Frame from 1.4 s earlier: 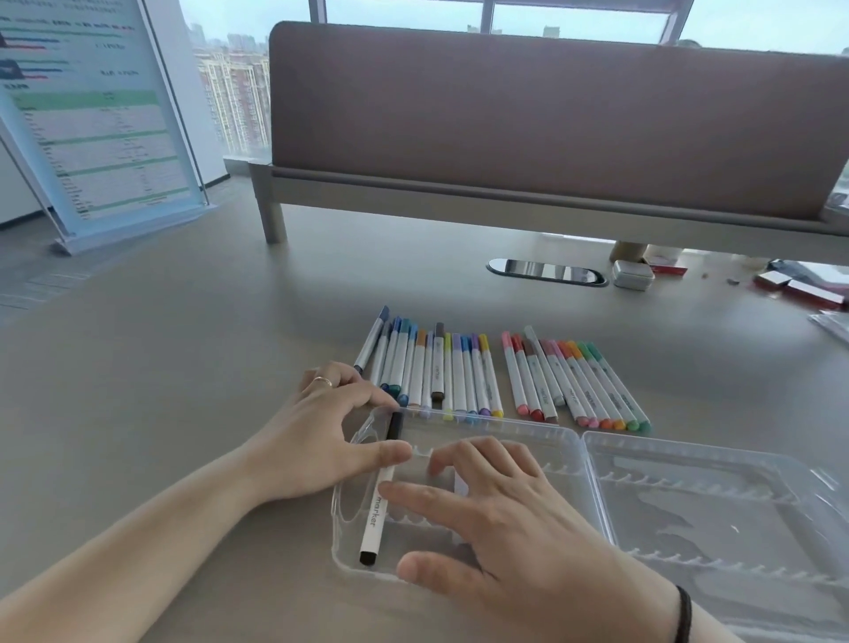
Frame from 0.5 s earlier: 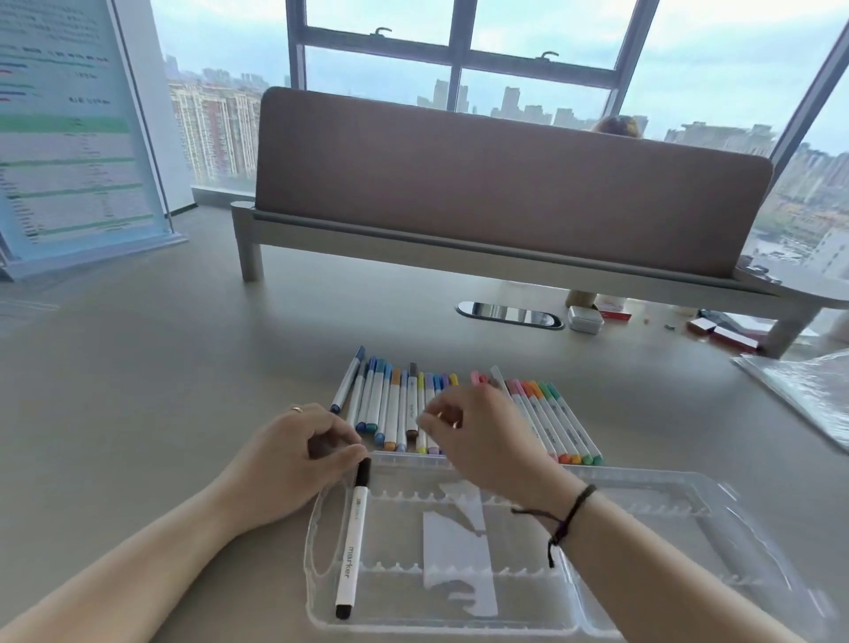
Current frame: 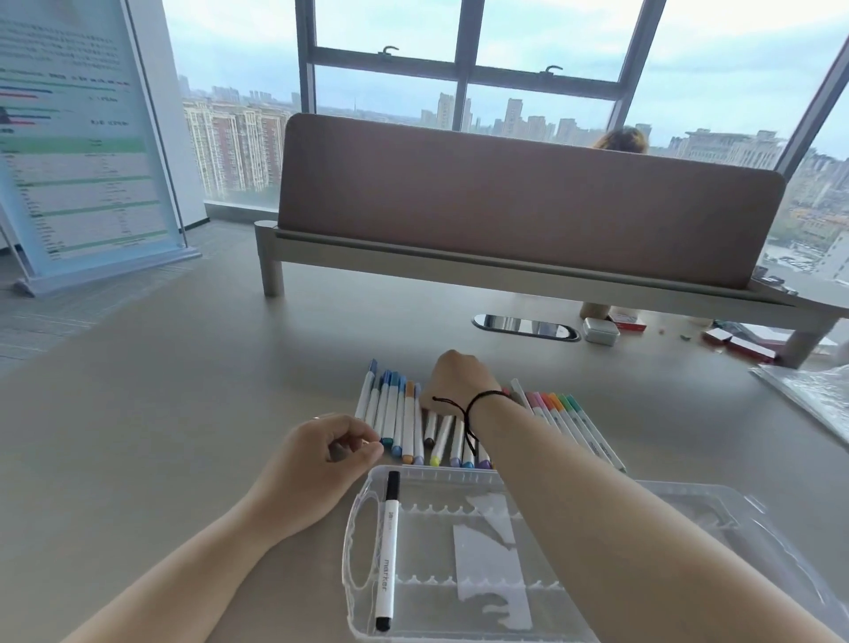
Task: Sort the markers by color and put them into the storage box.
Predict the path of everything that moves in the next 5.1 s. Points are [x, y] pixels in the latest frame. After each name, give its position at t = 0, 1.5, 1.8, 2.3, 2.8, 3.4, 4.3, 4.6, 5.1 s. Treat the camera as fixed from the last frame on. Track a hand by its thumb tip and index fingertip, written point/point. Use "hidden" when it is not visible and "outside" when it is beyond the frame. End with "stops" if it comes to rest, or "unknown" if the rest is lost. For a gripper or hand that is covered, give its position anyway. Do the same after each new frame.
dark brown-capped marker: [431, 418] [405, 553] stops
left hand: [376, 447]/[379, 450] [427, 489]/[421, 460] [431, 501]/[425, 457] [423, 515]/[407, 464] [423, 514]/[404, 470] [427, 516]/[402, 471] [374, 443]/[378, 445] [374, 438]/[381, 430] [348, 419]/[352, 415]
right hand: [437, 389]/[443, 392] [394, 534]/[417, 558] [400, 543]/[421, 564] [396, 548]/[429, 561] [399, 547]/[436, 564] [399, 543]/[435, 556] [417, 416]/[429, 429] [423, 424]/[431, 427] [422, 414]/[440, 421]

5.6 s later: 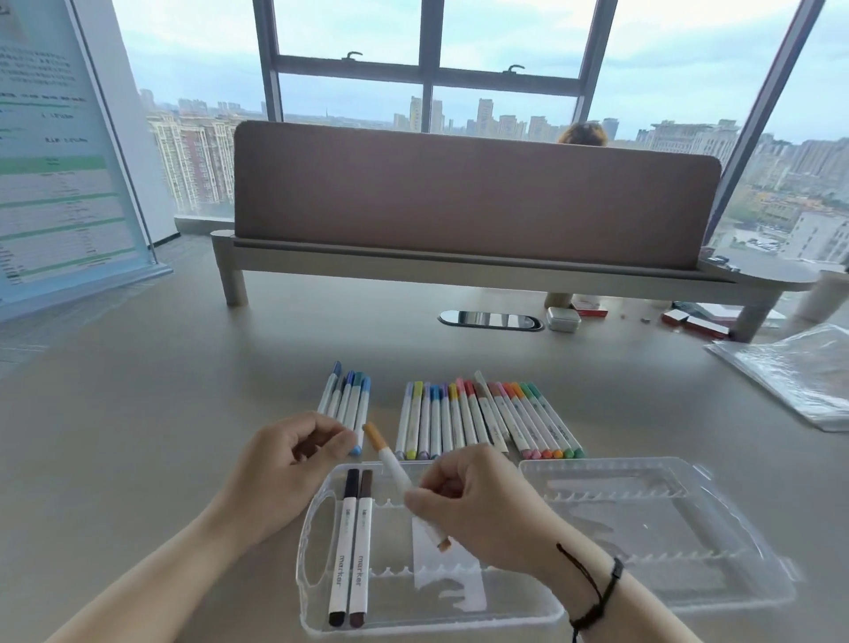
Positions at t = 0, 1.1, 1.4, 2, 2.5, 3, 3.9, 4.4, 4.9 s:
ochre-capped marker: [406, 487] [379, 482] [361, 457] [336, 461] [355, 487] [357, 489] [372, 488] [386, 495] [398, 537]
reddish brown-capped marker: [491, 419] [491, 419] [492, 415] [437, 438] [378, 542] [378, 546] stops
left hand: [362, 432]/[361, 443] [364, 429]/[367, 411] [343, 410]/[344, 398] [329, 402]/[342, 389] [352, 426]/[363, 417] [354, 426]/[363, 419] [358, 428]/[373, 413] [365, 433]/[377, 423] [403, 482]/[396, 454]
right hand: [404, 494]/[416, 514] [476, 426]/[488, 439] [511, 447]/[515, 451] [444, 453]/[452, 486] [377, 559]/[408, 580] [371, 529]/[389, 553] [391, 491]/[392, 508] [376, 511]/[372, 512] [379, 554]/[397, 531]

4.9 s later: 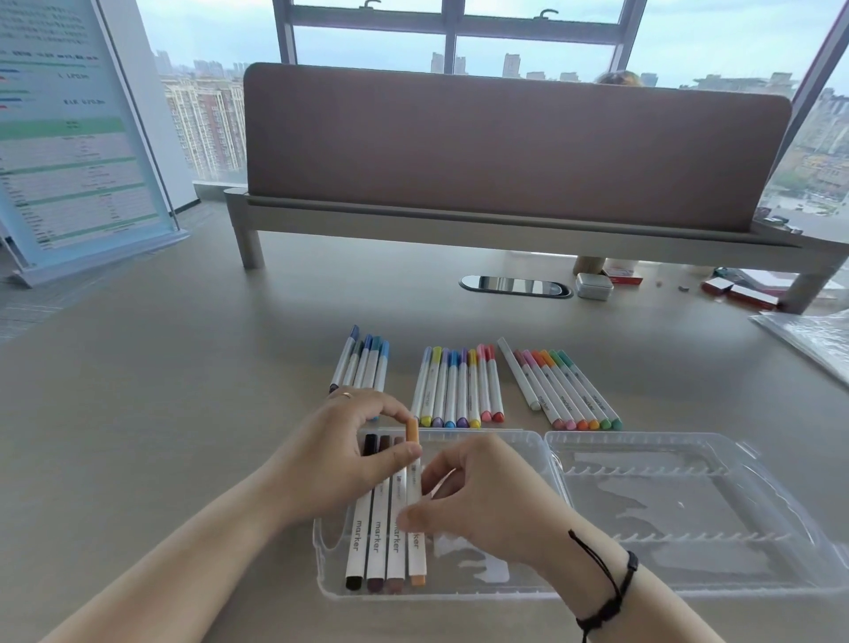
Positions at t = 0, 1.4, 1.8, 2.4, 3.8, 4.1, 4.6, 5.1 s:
orange-capped marker: [570, 390] [570, 390] [570, 390] hidden [524, 378] [455, 473] [436, 514] [435, 514]
left hand: [421, 448]/[415, 420] [422, 466]/[409, 424] [417, 449]/[411, 426] [408, 439]/[406, 425] [407, 438]/[406, 428] [407, 438]/[407, 425] [419, 454]/[424, 418] [440, 473]/[425, 420]
right hand: [396, 520]/[415, 498] [401, 523]/[435, 518] [422, 468]/[450, 482] [494, 385]/[501, 395] [515, 383]/[520, 396] [442, 468]/[460, 456] [424, 511]/[439, 505] [424, 507]/[443, 508]

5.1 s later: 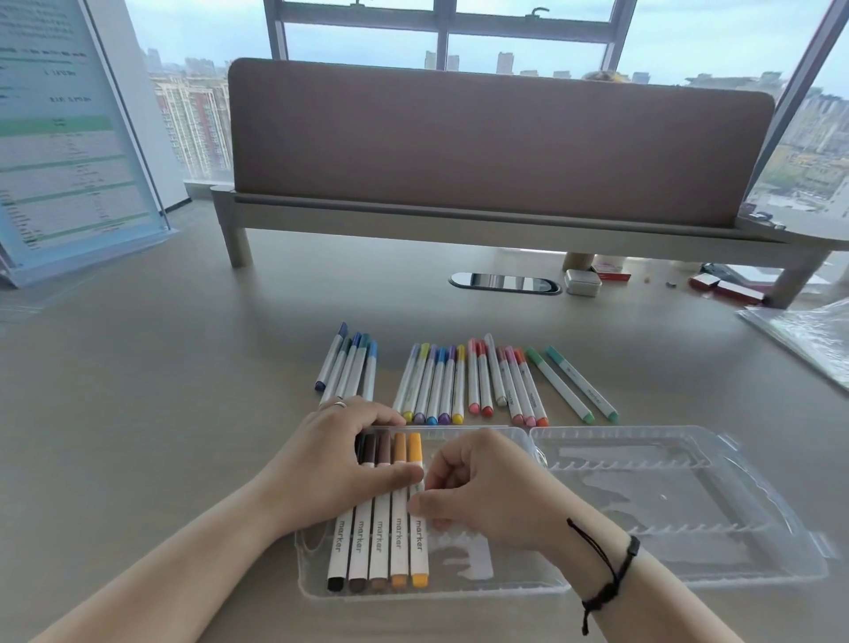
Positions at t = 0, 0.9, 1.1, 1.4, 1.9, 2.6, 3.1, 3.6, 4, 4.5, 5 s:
golden yellow-capped marker: [459, 384] [459, 384] [454, 386] [453, 385] [451, 383] [435, 511] [438, 512] [436, 513] [429, 517] stops
lemon yellow-capped marker: [417, 381] [417, 381] [417, 381] [417, 381] [417, 381] [417, 381] [417, 381] [417, 381] [417, 381] [398, 389] [428, 401]
left hand: [424, 468]/[410, 416] [387, 426]/[383, 425] [384, 429]/[381, 431] [385, 428]/[383, 431] [385, 429]/[383, 426] [411, 455]/[409, 411] [440, 485]/[407, 423] [429, 482]/[396, 422] [379, 418]/[372, 421] [364, 406]/[363, 412] [372, 409]/[369, 411]
right hand: [408, 503]/[428, 503] [476, 377]/[476, 383] [467, 364]/[468, 369] [462, 366]/[467, 371] [456, 369]/[467, 401] [420, 480]/[446, 512] [422, 496]/[447, 511] [419, 498]/[453, 519] [413, 397]/[442, 421] [409, 375]/[410, 376] [426, 394]/[453, 407]

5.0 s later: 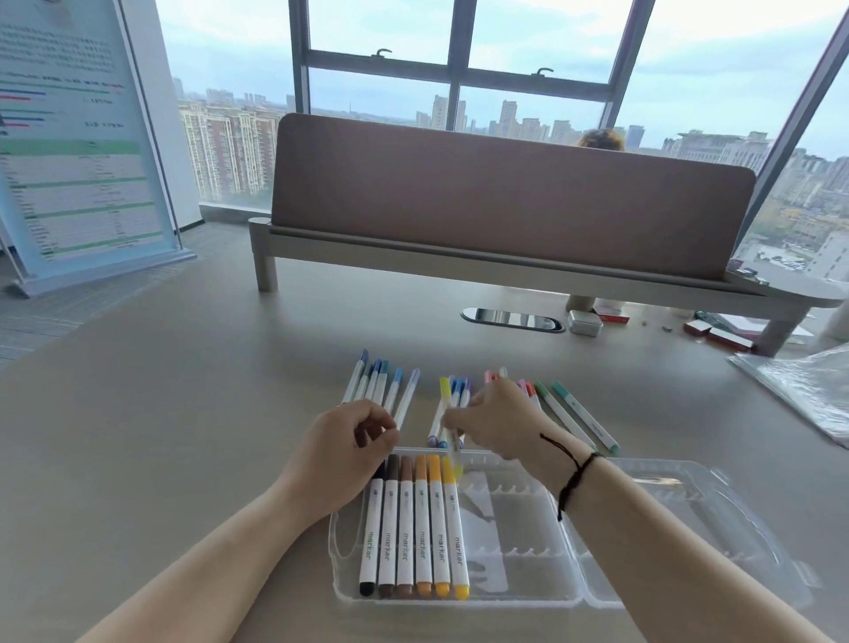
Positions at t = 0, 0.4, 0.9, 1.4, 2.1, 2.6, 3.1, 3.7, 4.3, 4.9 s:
clear plastic storage box: [564, 530] [564, 530] [566, 530] [563, 532] [554, 546] [553, 539] stops
lemon yellow-capped marker: [451, 426] [471, 529] [474, 529] [472, 529] [456, 537] stops
bunch of blue-capped markers: [374, 383] [374, 383] [374, 383] [374, 383] [374, 383] [374, 383] [379, 396] [389, 395] [431, 401] [422, 401]
left hand: [398, 431]/[395, 432] [422, 456]/[423, 438] [487, 492]/[450, 440] [490, 497]/[448, 445] [456, 482]/[430, 446] [423, 453]/[413, 445] [354, 409]/[359, 394] [386, 427]/[394, 408] [421, 435]/[424, 406] [414, 448]/[423, 429]
right hand: [447, 420]/[473, 432] [464, 515]/[488, 537] [475, 516]/[488, 437] [465, 521]/[502, 426] [495, 523]/[497, 445] [504, 515]/[498, 452] [501, 514]/[494, 458] [503, 502]/[493, 457] [510, 496]/[496, 459] [521, 414]/[524, 424]

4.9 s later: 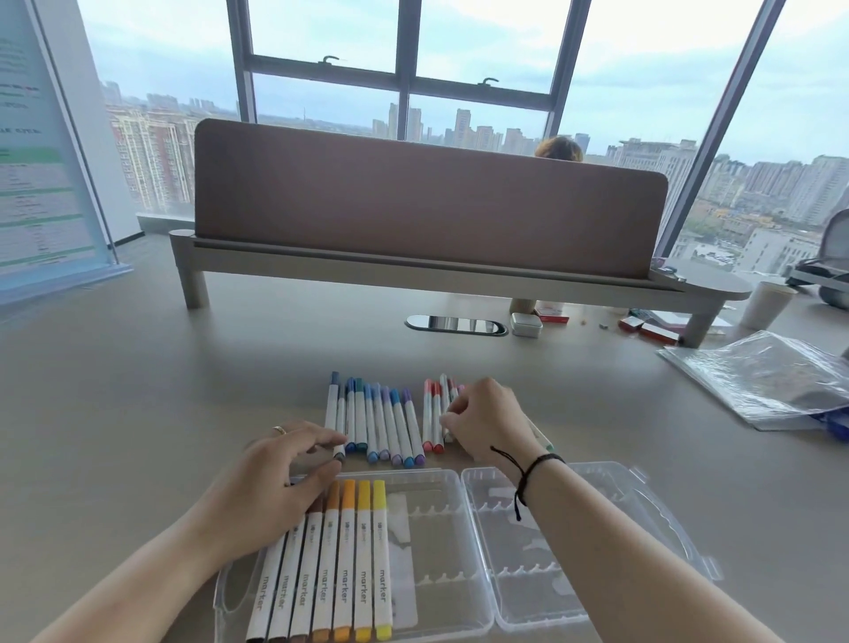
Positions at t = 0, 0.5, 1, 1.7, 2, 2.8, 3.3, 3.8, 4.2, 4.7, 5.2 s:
red-capped marker: [436, 416] [433, 411] [440, 440] [409, 549] [398, 555] stops
orange-red-capped marker: [483, 419] [483, 419] [483, 419] [483, 419] [483, 419] [483, 419] [483, 419] [483, 419] [484, 408] [487, 412] [432, 548]
left hand: [341, 468]/[348, 447] [341, 466]/[347, 443] [339, 464]/[348, 432] [339, 470]/[350, 446] [338, 470]/[349, 446] [349, 488]/[359, 467] [395, 509]/[406, 476] [394, 513]/[404, 467] stops
right hand: [457, 422]/[460, 432] [445, 413]/[446, 414] [434, 447]/[449, 450] [391, 548]/[402, 534] [394, 544]/[396, 522] [407, 589]/[379, 528] [408, 580]/[381, 525] [493, 434]/[492, 439] [494, 423]/[495, 427] [489, 417]/[487, 398] [425, 542]/[433, 539]

